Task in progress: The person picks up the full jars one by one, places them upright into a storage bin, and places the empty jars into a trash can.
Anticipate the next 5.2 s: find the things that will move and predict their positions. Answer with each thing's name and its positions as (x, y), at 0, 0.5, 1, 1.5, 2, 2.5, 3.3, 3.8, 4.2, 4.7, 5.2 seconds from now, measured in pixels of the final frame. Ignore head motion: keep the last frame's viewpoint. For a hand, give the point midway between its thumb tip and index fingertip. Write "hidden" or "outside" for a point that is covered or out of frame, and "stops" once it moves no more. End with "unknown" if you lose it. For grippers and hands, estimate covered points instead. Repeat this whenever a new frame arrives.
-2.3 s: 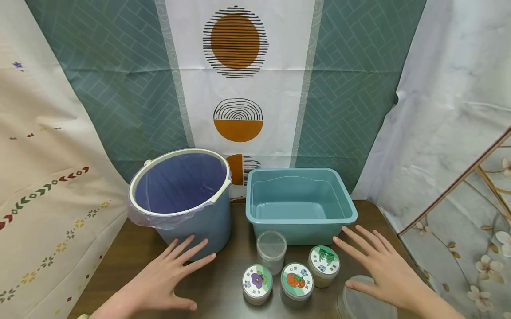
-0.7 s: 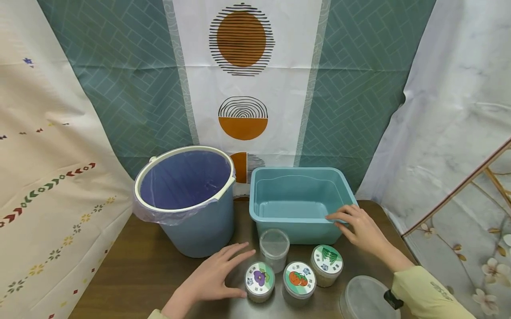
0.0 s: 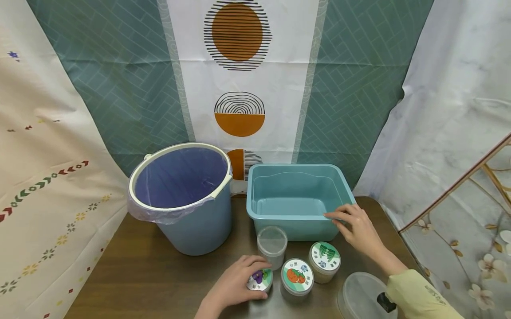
jar with purple grape label lid: (259, 280) (260, 281) (261, 281) (261, 282) (258, 286) (256, 272) (263, 208) (275, 185) (279, 179) (278, 180) (270, 182)
left hand: (268, 282) (267, 283) (267, 283) (266, 284) (263, 287) (260, 275) (271, 208) (283, 184) (285, 177) (282, 177) (273, 180)

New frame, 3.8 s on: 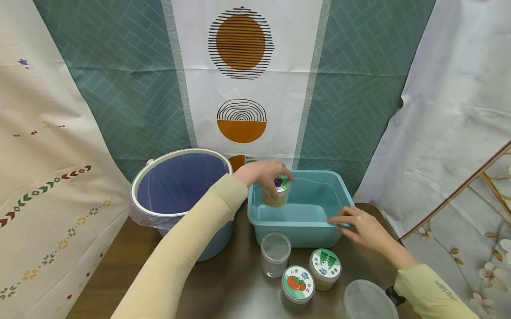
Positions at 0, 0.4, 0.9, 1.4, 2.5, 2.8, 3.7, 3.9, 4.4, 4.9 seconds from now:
jar with purple grape label lid: (277, 191) (280, 186) (282, 186) (273, 189) (271, 211) stops
left hand: (284, 190) (286, 182) (283, 183) (274, 186) (280, 183) (285, 186) (292, 201) (294, 205) (312, 222) (332, 255)
right hand: (331, 226) (331, 227) (332, 226) (331, 226) (332, 227) (332, 226) (349, 211) stops

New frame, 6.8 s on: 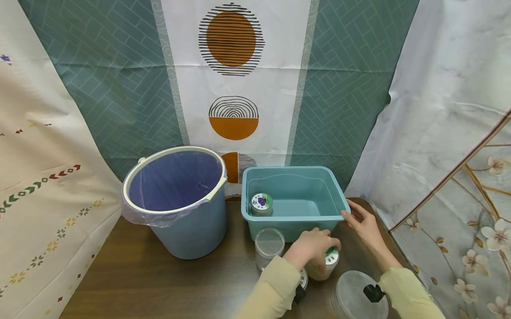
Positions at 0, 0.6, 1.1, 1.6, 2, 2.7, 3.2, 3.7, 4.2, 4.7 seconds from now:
grain jar with green label lid: (323, 263) (325, 244) (317, 217) (302, 206) (301, 198) (294, 188) (291, 187) (290, 189) (289, 211) (289, 211)
left hand: (331, 263) (333, 245) (324, 216) (310, 204) (308, 195) (300, 185) (296, 185) (294, 188) (296, 179) (301, 177)

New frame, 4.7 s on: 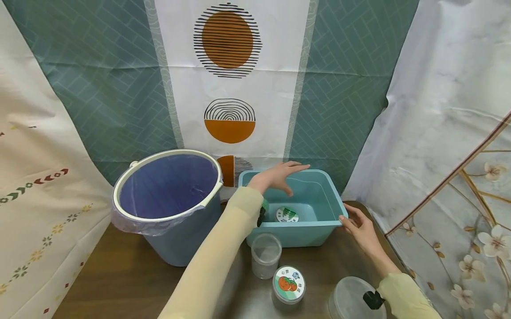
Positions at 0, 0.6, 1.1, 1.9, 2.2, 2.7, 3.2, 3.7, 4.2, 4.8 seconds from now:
left hand: (299, 181) (289, 184) (271, 193) (202, 195) (175, 208) (164, 222) (159, 223) stops

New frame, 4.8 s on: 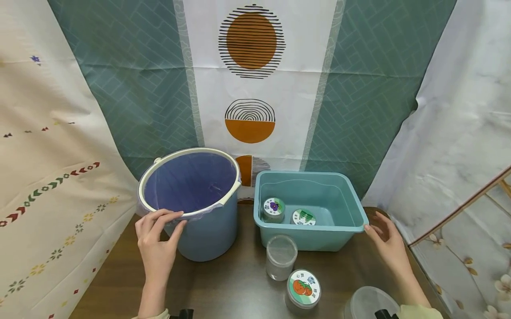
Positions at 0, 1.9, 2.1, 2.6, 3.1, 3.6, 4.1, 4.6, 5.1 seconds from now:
wide empty clear plastic jar: (374, 306) hidden (366, 303) (367, 295) (355, 266) (319, 215) (269, 183) (221, 169) (188, 174)

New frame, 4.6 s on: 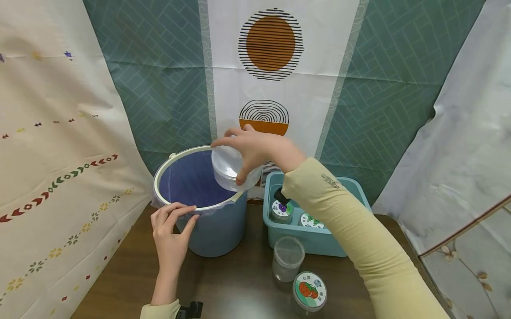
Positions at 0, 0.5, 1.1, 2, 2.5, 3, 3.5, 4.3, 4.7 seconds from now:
wide empty clear plastic jar: (236, 167) (203, 170) (203, 170) hidden hidden hidden hidden hidden hidden
right hand: (221, 166) (186, 167) (187, 164) unknown

